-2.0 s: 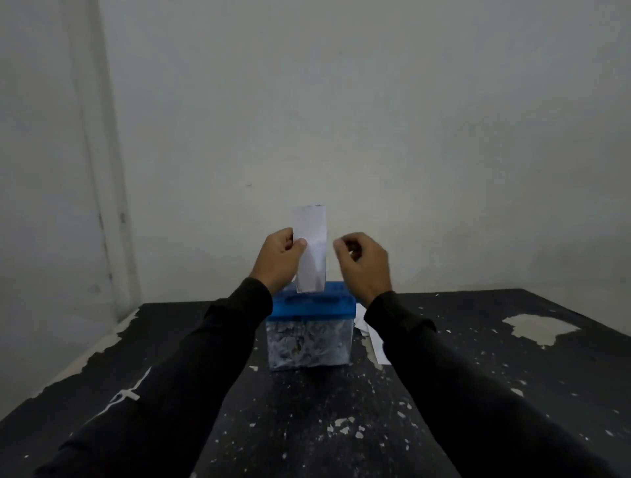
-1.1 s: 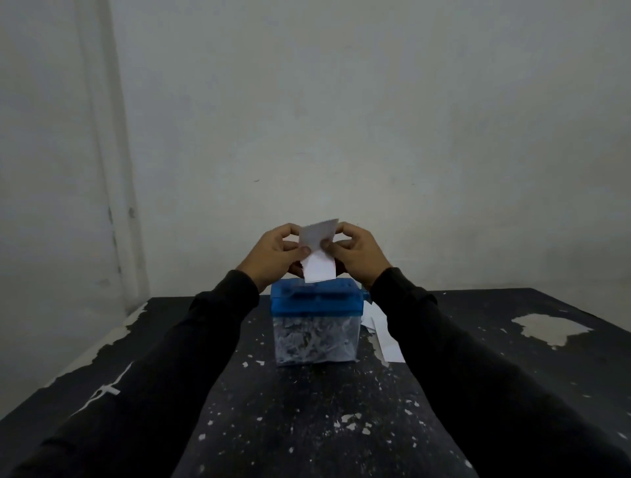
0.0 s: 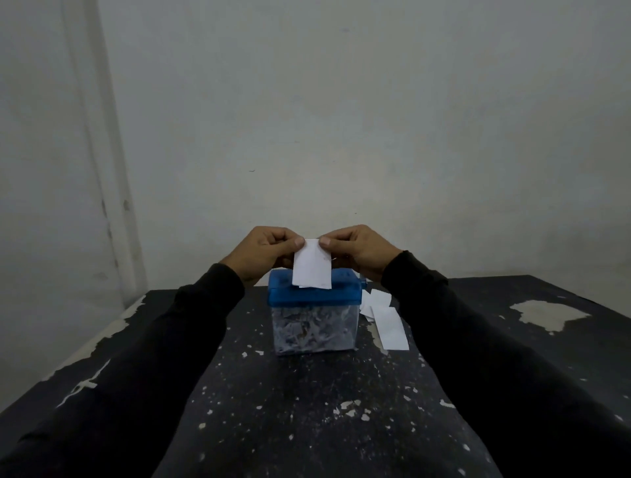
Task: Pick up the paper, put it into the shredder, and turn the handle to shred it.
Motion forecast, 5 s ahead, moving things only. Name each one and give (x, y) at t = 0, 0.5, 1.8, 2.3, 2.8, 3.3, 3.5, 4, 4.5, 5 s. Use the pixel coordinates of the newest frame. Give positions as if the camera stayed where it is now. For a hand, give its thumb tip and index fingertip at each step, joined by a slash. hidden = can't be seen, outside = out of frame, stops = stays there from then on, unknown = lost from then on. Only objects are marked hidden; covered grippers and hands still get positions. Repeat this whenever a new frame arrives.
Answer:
folded white paper: (313, 264) (317, 239) (304, 261) (302, 260) (304, 262) (305, 263) (304, 263) (306, 262) (308, 263) (317, 263)
left hand: (300, 242)/(305, 250) (307, 237)/(311, 231) (295, 269)/(290, 273) (292, 270)/(290, 262) (294, 270)/(295, 265) (296, 274)/(294, 273) (296, 272)/(293, 269) (298, 272)/(295, 272) (301, 267)/(299, 267) (311, 269)/(310, 264)
right hand: (322, 243)/(315, 246) (322, 232)/(321, 240) (309, 270)/(319, 273) (330, 287)/(356, 254) (321, 273)/(335, 260) (310, 272)/(315, 276) (322, 277)/(337, 269) (330, 283)/(343, 274) (317, 273)/(324, 266) (328, 270)/(342, 276)

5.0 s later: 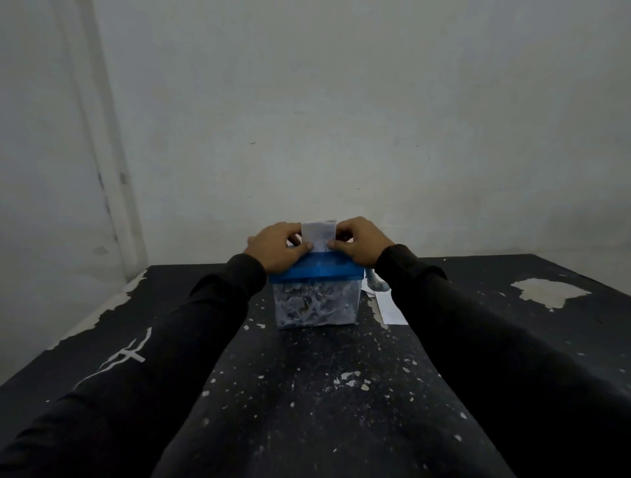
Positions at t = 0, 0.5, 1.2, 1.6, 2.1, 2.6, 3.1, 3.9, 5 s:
left hand: (313, 242)/(311, 238) (309, 247)/(304, 247) (310, 249)/(307, 246) (315, 248)/(310, 242) (323, 237)/(319, 236) (320, 242)/(314, 244) (320, 244)/(320, 235) (320, 243)/(322, 235) (320, 241)/(321, 224)
right hand: (330, 244)/(344, 250) (332, 260)/(342, 243) (371, 238)/(373, 255) (352, 216)/(357, 226) (331, 239)/(339, 244) (336, 241)/(339, 239) (333, 246)/(340, 235) (334, 260)/(347, 243) (330, 243)/(330, 225)

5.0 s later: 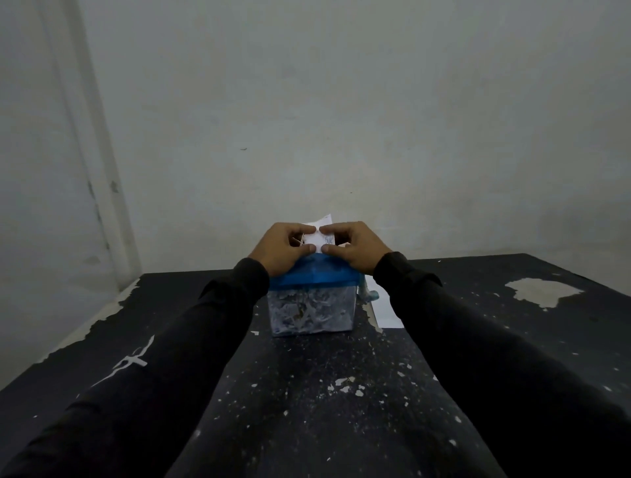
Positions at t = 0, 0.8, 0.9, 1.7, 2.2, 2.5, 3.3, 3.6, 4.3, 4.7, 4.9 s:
folded white paper: (318, 235) (308, 237) (307, 238) (320, 248) (317, 242) (314, 238) (323, 243) (319, 240) (320, 245) stops
left hand: (312, 246)/(313, 229) (313, 243)/(313, 243) (313, 244)/(314, 245) (312, 242)/(318, 238) (305, 235)/(313, 234) (309, 236)/(312, 237) (314, 249)/(311, 256) (311, 240)/(303, 252) (313, 247)/(304, 258) stops
right hand: (323, 248)/(322, 230) (315, 244)/(316, 243) (318, 243)/(317, 245) (326, 240)/(327, 239) (317, 243)/(319, 237) (321, 232)/(321, 237) (330, 250)/(337, 247) (327, 247)/(337, 251) (330, 251)/(336, 252) (338, 266)/(348, 250) (346, 279)/(350, 253)

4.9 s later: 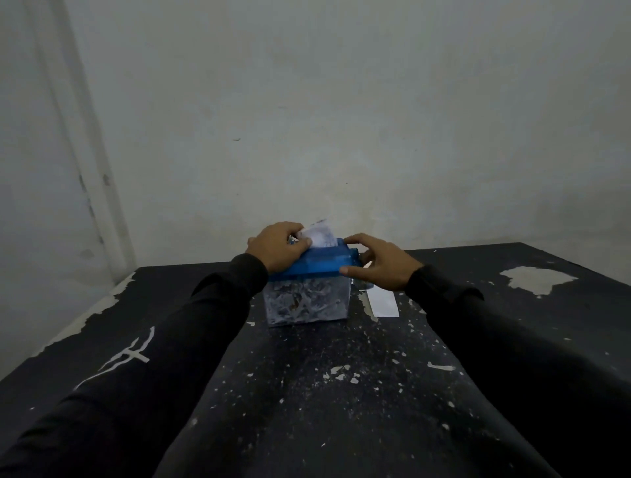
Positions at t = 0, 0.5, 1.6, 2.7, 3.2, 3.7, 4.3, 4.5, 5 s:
folded white paper: (318, 235) (317, 234) (316, 237) (313, 236) (310, 230) (311, 234) stops
left hand: (308, 239)/(296, 250) (309, 240)/(298, 249) (324, 267)/(300, 247) (318, 245)/(301, 239) (302, 227)/(300, 235) (303, 239)/(299, 244) (301, 242)/(294, 248) stops
right hand: (340, 269)/(345, 243) (358, 276)/(354, 254) (360, 265)/(362, 287) (323, 237)/(327, 244) (319, 228)/(321, 234) (320, 241)/(332, 246) (317, 243)/(325, 245) (329, 256)/(347, 236) (328, 262)/(351, 261)

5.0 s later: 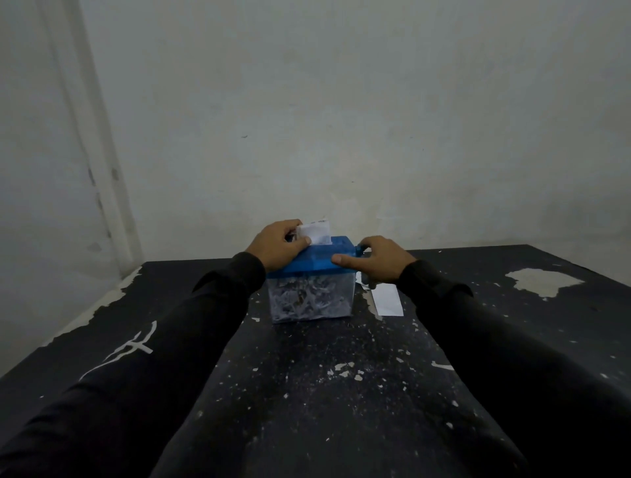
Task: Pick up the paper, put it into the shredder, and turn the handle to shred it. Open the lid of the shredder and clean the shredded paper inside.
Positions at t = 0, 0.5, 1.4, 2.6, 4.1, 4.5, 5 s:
folded white paper: (314, 234) (315, 234) (258, 287) (259, 302) stops
blue shredder lid with crank: (313, 258) (312, 258) (309, 255) (316, 241) (367, 228) (376, 237) (366, 237)
left hand: (308, 239)/(297, 246) (308, 235)/(296, 245) (244, 283)/(251, 279) (298, 260)/(283, 244) (330, 266)/(323, 268) (338, 282)/(330, 279) (351, 242)/(343, 245)
right hand: (333, 259)/(356, 259) (325, 255)/(341, 216) (311, 271)/(318, 235) (306, 257)/(316, 226) (359, 235)/(363, 224) (368, 244)/(370, 234) (359, 244)/(359, 233)

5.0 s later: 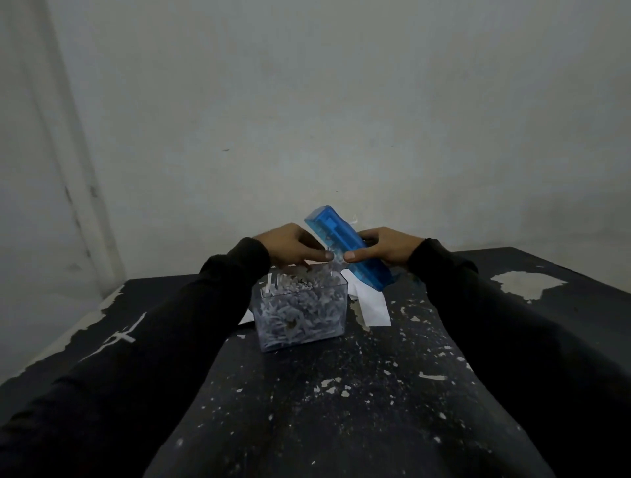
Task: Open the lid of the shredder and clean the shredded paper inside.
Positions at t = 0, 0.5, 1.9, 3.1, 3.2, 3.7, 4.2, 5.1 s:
blue shredder lid with crank: (349, 247) (356, 236) (358, 246) (347, 244) (347, 244) (365, 226) (359, 242) (314, 255)
clump of paper shreds: (334, 258) (327, 243) (328, 243) (322, 239) (320, 238) (305, 251) hidden hidden
left hand: (333, 254)/(327, 257) (329, 251)/(323, 260) (326, 281)/(320, 284) (325, 230)/(323, 238) (322, 232)/(321, 239) (300, 249)/(296, 260) (306, 291)/(306, 289) (237, 299)/(232, 300)
right hand: (342, 255)/(343, 243) (347, 242)/(352, 245) (351, 250)/(353, 246) (338, 247)/(339, 240) (338, 247)/(340, 241) (354, 228)/(360, 236) (352, 243)/(355, 246) (310, 277)/(312, 241)

